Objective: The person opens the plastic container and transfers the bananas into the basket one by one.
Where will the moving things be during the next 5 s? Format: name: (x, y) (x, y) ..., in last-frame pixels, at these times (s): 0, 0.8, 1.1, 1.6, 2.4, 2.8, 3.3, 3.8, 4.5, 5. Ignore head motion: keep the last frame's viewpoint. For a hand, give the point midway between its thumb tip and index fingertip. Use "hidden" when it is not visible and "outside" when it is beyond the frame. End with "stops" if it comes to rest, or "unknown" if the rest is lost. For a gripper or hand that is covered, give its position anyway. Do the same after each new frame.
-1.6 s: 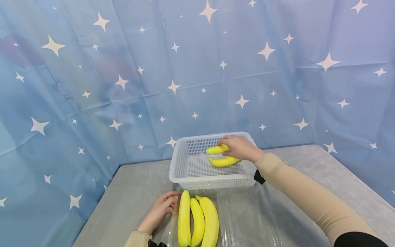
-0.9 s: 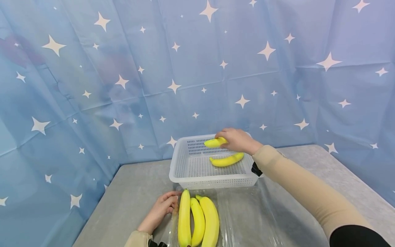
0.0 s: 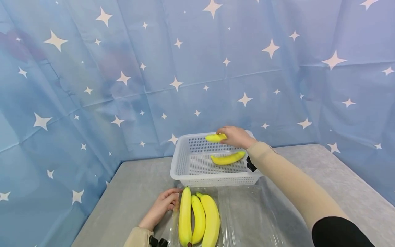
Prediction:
yellow banana: (219, 137) (218, 140) (217, 141) (217, 144) (217, 148) (218, 150) (219, 155) stops
right hand: (223, 140) (221, 142) (220, 143) (220, 146) (221, 151) (222, 155) (223, 156) (223, 155) (218, 149) (212, 148)

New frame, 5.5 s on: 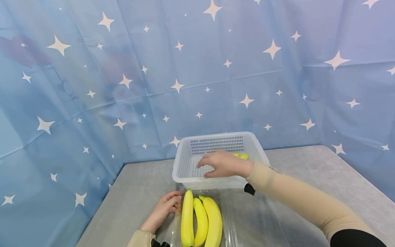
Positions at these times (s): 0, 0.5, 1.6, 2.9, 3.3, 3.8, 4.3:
right hand: (205, 174) (200, 196) (203, 232) (206, 231) stops

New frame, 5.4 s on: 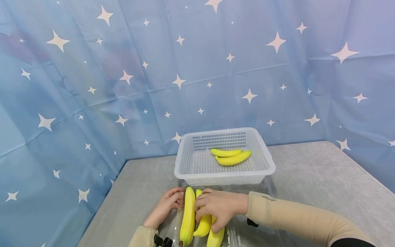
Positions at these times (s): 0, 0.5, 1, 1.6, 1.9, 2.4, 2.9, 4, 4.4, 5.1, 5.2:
right hand: (210, 226) (209, 225) (208, 225) (209, 225) (209, 225) (209, 224) (210, 222) (211, 220) stops

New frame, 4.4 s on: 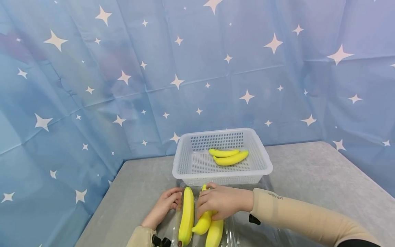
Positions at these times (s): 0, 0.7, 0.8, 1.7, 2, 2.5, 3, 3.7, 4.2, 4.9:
yellow banana: (207, 212) (205, 211) (205, 210) (202, 207) (201, 205) (199, 199) (198, 190) (199, 172) (201, 167) (201, 160)
right hand: (209, 220) (208, 218) (208, 217) (203, 212) (203, 210) (202, 206) (201, 195) (202, 177) (203, 172) (202, 164)

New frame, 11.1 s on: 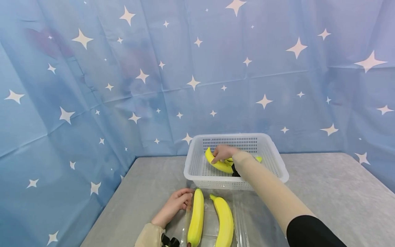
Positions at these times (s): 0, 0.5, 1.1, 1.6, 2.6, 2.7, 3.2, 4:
right hand: (219, 163) (221, 164) (224, 166) (225, 165) (220, 166) (219, 166) (219, 161) (210, 167)

